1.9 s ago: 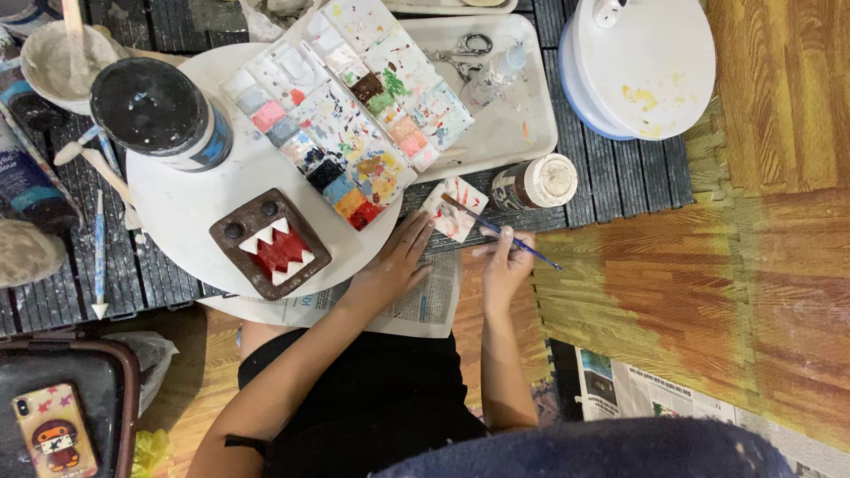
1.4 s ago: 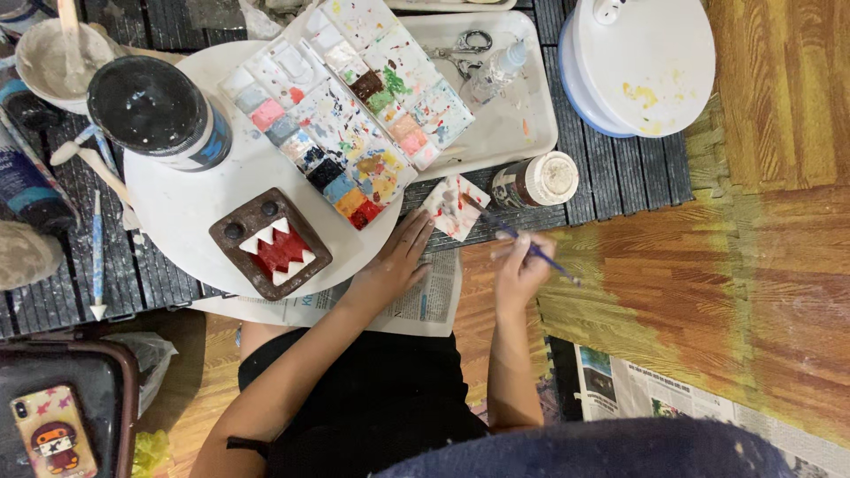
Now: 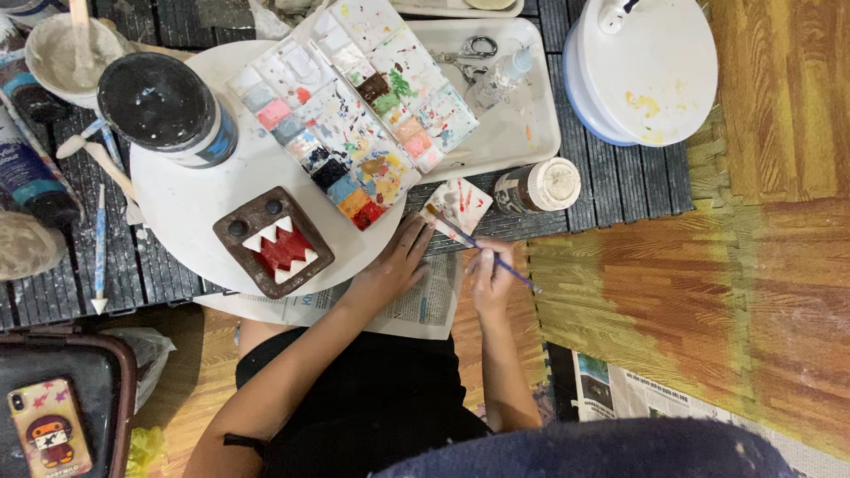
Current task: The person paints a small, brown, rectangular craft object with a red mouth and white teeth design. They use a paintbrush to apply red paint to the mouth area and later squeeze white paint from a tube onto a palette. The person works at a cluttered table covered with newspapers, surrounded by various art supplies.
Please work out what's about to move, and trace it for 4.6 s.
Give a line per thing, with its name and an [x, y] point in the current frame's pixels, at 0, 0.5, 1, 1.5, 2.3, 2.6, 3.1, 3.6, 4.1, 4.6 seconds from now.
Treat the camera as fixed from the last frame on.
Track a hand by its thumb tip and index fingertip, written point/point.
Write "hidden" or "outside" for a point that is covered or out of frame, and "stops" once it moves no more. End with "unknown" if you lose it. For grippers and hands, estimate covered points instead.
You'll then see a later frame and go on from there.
blue-handled flat paintbrush: [483, 250] [498, 254] [510, 250] [493, 221] [466, 225] [461, 229] [445, 233] [349, 261] [330, 269] [273, 253]
brown craft figure with red mouth and white teeth: [274, 243] [274, 243] [274, 243] [274, 243] [281, 240] [269, 230] [284, 224] [268, 230] [223, 246] [225, 251]
left hand: [428, 267]/[428, 223] [426, 264]/[427, 224] [424, 307]/[439, 296] [358, 287]/[363, 283] [309, 286]/[215, 210] [306, 271]/[201, 206] [227, 275]/[200, 246] [301, 279]/[193, 202] [252, 298]/[153, 209] [271, 294]/[154, 217]
right hand: [490, 249]/[486, 244] [506, 252]/[501, 250] [510, 254]/[513, 245] [480, 237]/[474, 217] [467, 239]/[462, 220] [466, 240]/[463, 220] [451, 244]/[451, 225] [388, 287]/[392, 264] [364, 280]/[367, 270] [339, 265]/[333, 252]

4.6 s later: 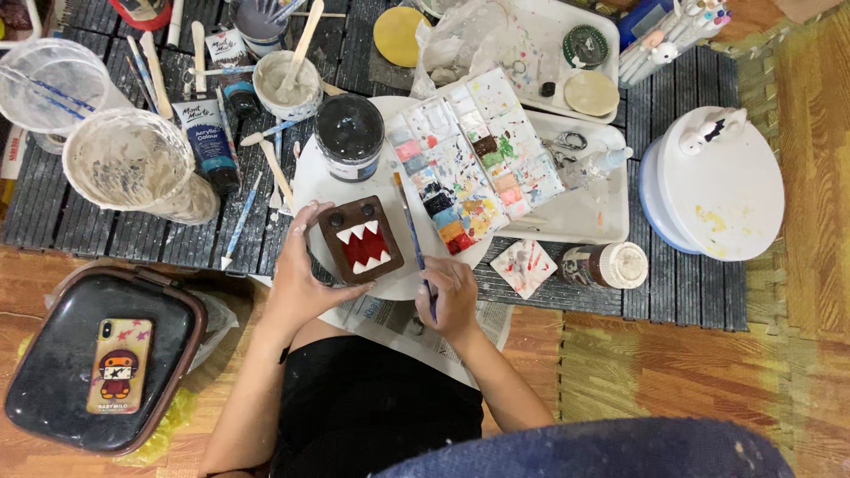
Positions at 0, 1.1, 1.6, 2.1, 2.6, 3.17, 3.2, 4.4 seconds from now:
blue-handled flat paintbrush: [416, 246] [402, 236] [412, 230] [406, 244] stops
brown craft figure with red mouth and white teeth: [360, 240] [357, 226] [359, 247] [343, 252] stops
left hand: [369, 288]/[316, 203] [370, 261]/[306, 184] [364, 293]/[322, 206] [271, 230]/[291, 229] [286, 222]/[291, 203] [284, 204]/[282, 186] [282, 202]/[281, 184] [259, 154]/[223, 121]
right hand: [423, 282]/[425, 269] [401, 292]/[412, 260] [410, 285]/[417, 247] [497, 267]/[490, 260] [514, 230]/[515, 221] [460, 172]/[451, 153] [454, 170]/[445, 149] [487, 70]/[487, 48]

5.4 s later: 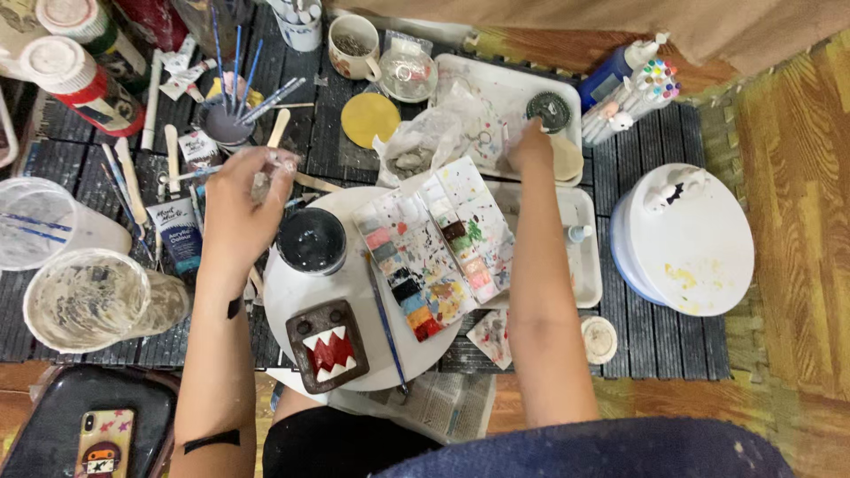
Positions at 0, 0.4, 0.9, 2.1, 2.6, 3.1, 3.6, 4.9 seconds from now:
small clear bottle with red-edged label and black cap: hidden [500, 85] [507, 95] [384, 310] [414, 312] [400, 314] [358, 145] [239, 100]
left hand: [285, 168]/[287, 158] [270, 193]/[271, 177] [269, 253]/[266, 243] [383, 352]/[350, 340] [397, 328]/[393, 311] [398, 341]/[397, 307] [294, 286]/[277, 262] [241, 132]/[223, 96]
right hand: [506, 130]/[537, 115] [533, 90]/[528, 91] [570, 90]/[557, 110] [422, 294]/[426, 297] [437, 274]/[428, 289] [438, 273]/[435, 280] [388, 146]/[397, 126] [256, 77]/[249, 59]

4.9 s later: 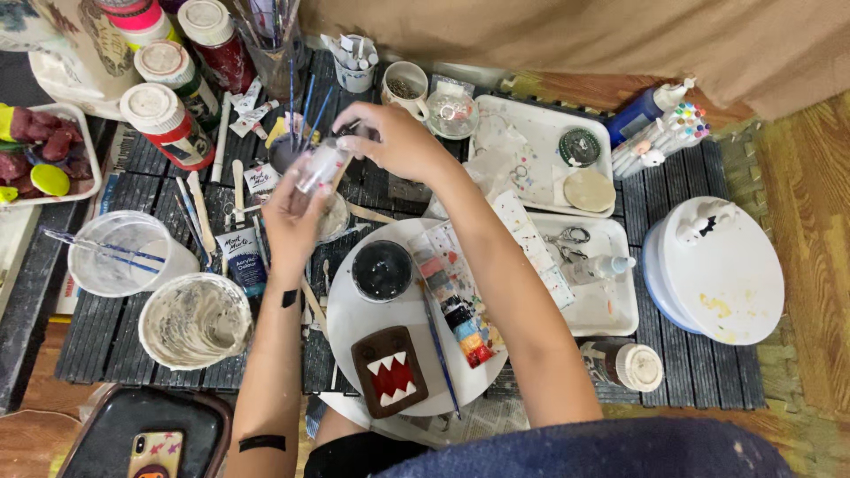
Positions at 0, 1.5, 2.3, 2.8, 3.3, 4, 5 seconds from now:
small clear bottle with red-edged label and black cap: [325, 162] [389, 160] [334, 69] [347, 82] [376, 142] [340, 183] [335, 213]
left hand: [324, 187]/[310, 158] [321, 207]/[317, 188] [294, 153]/[297, 142] [300, 167]/[302, 162] [314, 185]/[321, 201] [333, 201]/[328, 185] [312, 213]/[318, 202]
right hand: [344, 145]/[339, 130] [398, 151]/[394, 141] [381, 86]/[377, 58] [396, 93]/[390, 69] [361, 113]/[391, 104] [335, 142]/[357, 144] [334, 165]/[369, 193]

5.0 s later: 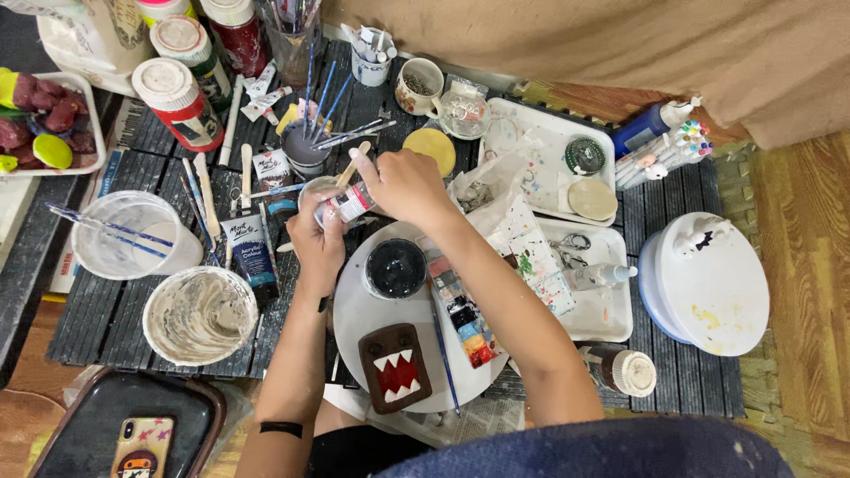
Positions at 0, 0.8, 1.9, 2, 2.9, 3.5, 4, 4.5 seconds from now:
small clear bottle with red-edged label and black cap: [348, 204] [344, 184] [398, 148] [402, 159] stops
left hand: [334, 203]/[339, 192] [331, 194]/[327, 181] [342, 189]/[339, 181] [342, 188]/[339, 181] [334, 190]/[337, 186] [422, 254]/[425, 246] [449, 318]/[449, 308] [399, 365]/[404, 352]
right hand: [356, 156]/[387, 186] [351, 164]/[368, 162] [412, 142]/[411, 118] [416, 141]/[415, 109] [389, 173]/[387, 163] [482, 216]/[448, 193] [467, 297]/[462, 287] [407, 334]/[389, 325]

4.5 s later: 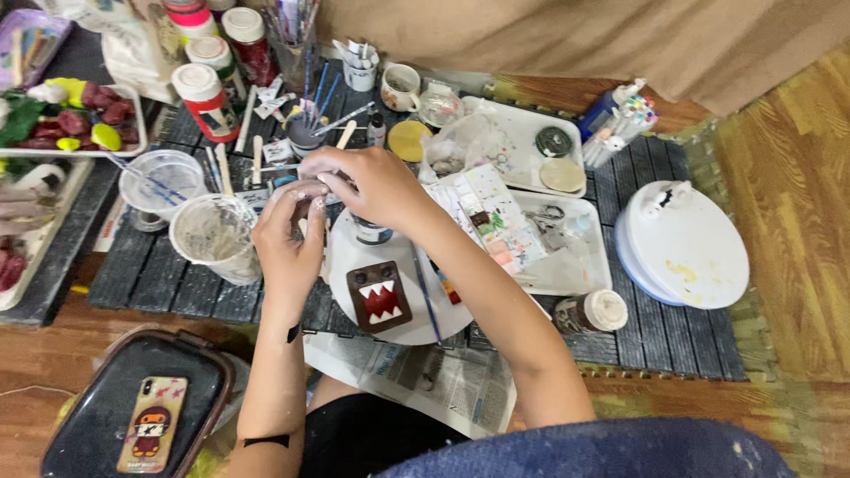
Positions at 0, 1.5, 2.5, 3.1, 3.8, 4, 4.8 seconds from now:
small white bottle with red-edged label and black cap: hidden outside [435, 328] [564, 288] [452, 329] [445, 335] [440, 329]
left hand: [317, 203]/[320, 190] [16, 205]/outside [405, 304]/[430, 263] [449, 305]/[455, 273] [454, 340]/[459, 341] [447, 339]/[453, 343] [441, 360]/[444, 350]
right hand: [321, 175]/[306, 165] [35, 202]/[6, 188] [503, 293]/[494, 290] [591, 300]/[573, 294] [452, 314]/[468, 319] [446, 308]/[459, 316] [441, 299]/[448, 301]

